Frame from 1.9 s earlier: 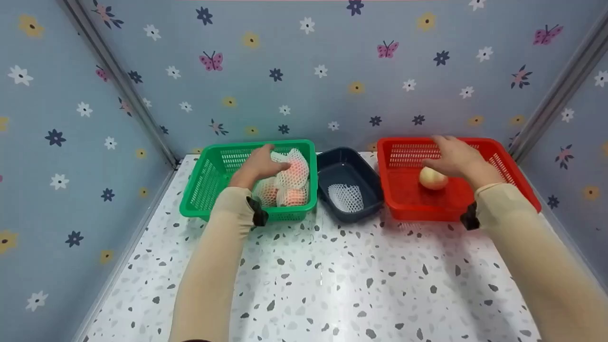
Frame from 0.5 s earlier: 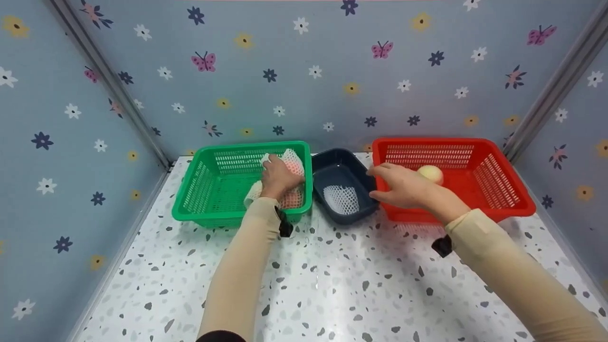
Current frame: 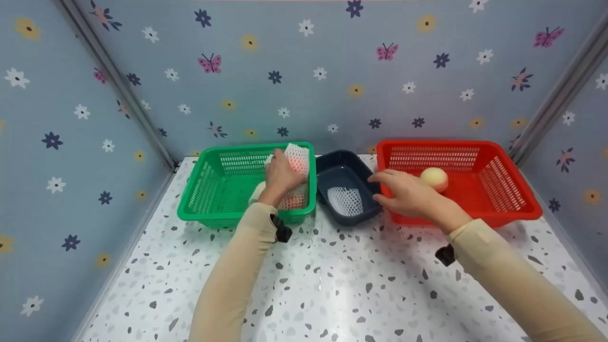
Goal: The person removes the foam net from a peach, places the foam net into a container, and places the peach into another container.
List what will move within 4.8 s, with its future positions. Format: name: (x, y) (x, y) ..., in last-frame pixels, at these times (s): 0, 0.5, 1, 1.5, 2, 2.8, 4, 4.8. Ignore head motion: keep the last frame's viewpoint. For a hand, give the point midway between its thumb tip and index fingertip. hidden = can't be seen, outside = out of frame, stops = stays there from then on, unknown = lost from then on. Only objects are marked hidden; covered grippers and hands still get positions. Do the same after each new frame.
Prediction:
pink and yellow peach: (296, 164) (309, 172) (337, 204) (352, 227) (358, 237) (357, 240) (354, 242) (355, 248)
white foam net: (297, 160) (310, 167) (340, 198) (352, 223) (358, 233) (359, 235) (354, 238) (356, 242)
left hand: (289, 160) (304, 167) (333, 198) (345, 221) (351, 231) (352, 232) (331, 233) (314, 218)
right hand: (364, 186) (365, 196) (372, 207) (374, 215) (373, 222) (364, 223) (352, 219) (357, 217)

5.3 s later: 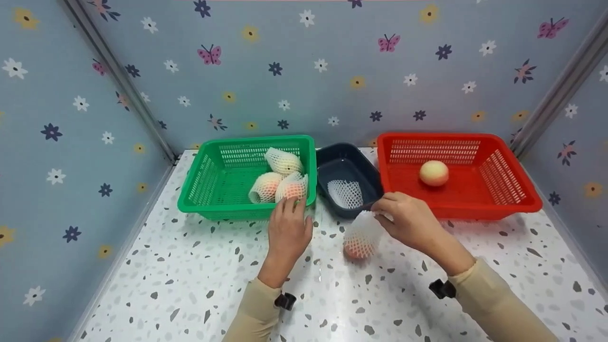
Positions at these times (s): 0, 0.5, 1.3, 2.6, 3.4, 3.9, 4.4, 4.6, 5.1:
white foam net: (363, 234) (368, 215) (361, 153) (351, 174) (347, 186) (351, 185) stops
left hand: (300, 202) (301, 207) (330, 213) (335, 206) stops
right hand: (367, 210) (382, 205) (378, 173) (354, 174) (346, 192) (342, 197) stops

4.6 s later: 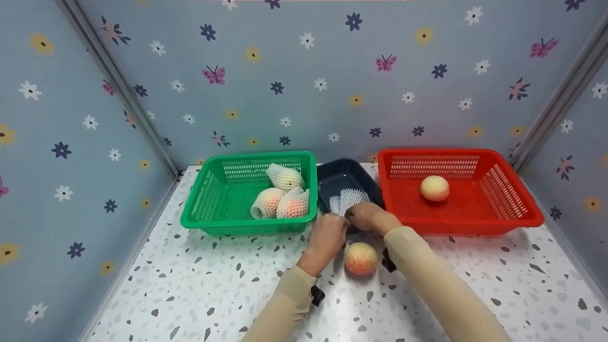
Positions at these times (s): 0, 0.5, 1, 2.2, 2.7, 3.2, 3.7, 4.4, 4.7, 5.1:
pink and yellow peach: (361, 259) (361, 259) (361, 259) (358, 260) (358, 258) (358, 260) (373, 252) (425, 223) (433, 207) (433, 201)
left hand: (339, 220) (339, 221) (339, 221) (341, 221) (341, 221) (339, 223) (344, 221) (381, 217) (390, 216) (390, 214)
right hand: (341, 216) (339, 215) (344, 211) (343, 255) (343, 256) (343, 259) (359, 251) (411, 223) (420, 206) (419, 199)

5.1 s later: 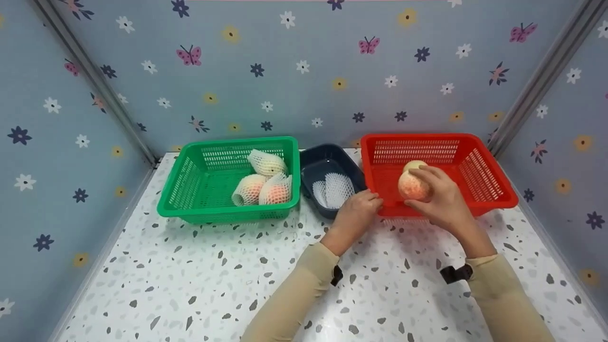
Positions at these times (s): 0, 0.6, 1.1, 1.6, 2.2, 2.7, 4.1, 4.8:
pink and yellow peach: (414, 185) (398, 175) (390, 187) (388, 190) (389, 194) stops
left hand: (373, 198) (375, 199) (373, 199) (374, 199) (374, 199) (374, 199) (373, 199) (297, 221)
right hand: (401, 183) (384, 170) (376, 180) (378, 185) (376, 187) (378, 184) (392, 186) (370, 208)

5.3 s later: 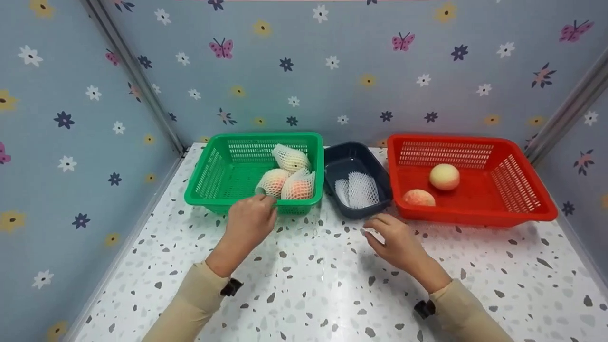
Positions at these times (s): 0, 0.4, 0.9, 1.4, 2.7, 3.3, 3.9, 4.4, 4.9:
pink and yellow peach: (298, 189) (298, 189) (299, 188) (302, 186) (300, 175) (312, 174) (343, 196) (354, 217) (362, 227)
white foam net: (298, 186) (298, 186) (300, 184) (304, 182) (302, 168) (313, 169) (343, 193) (354, 214) (362, 224)
left hand: (267, 202) (267, 175) (288, 176) (297, 185) (290, 168) (307, 168) (340, 192) (351, 212) (359, 222)
right hand: (358, 226) (315, 203) (304, 197) (304, 196) (308, 197) (348, 218) (373, 220) (383, 219) (389, 222)

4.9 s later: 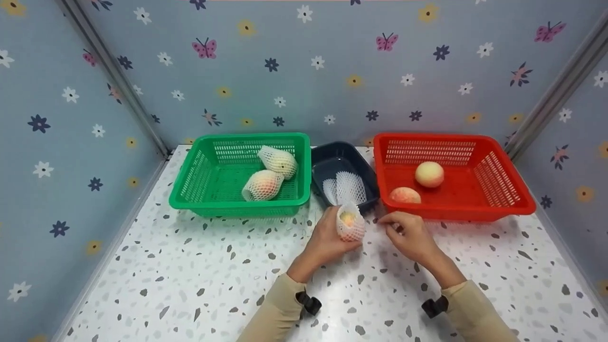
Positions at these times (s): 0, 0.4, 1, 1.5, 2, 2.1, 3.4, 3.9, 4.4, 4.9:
pink and yellow peach: (351, 226) (353, 231) (351, 229) (348, 232) (348, 234) (347, 234) (344, 233) (340, 232) (335, 226) (330, 219)
white foam net: (351, 223) (353, 229) (351, 226) (348, 228) (349, 230) (347, 230) (344, 230) (348, 222) (361, 219) (366, 204)
left hand: (347, 221) (350, 226) (347, 224) (341, 224) (317, 216) (315, 215) (314, 216) (316, 214) (325, 209) (329, 208)
right hand: (376, 220) (374, 223) (372, 225) (373, 227) (353, 220) (344, 223) (347, 209) (360, 203) (369, 203) (385, 201)

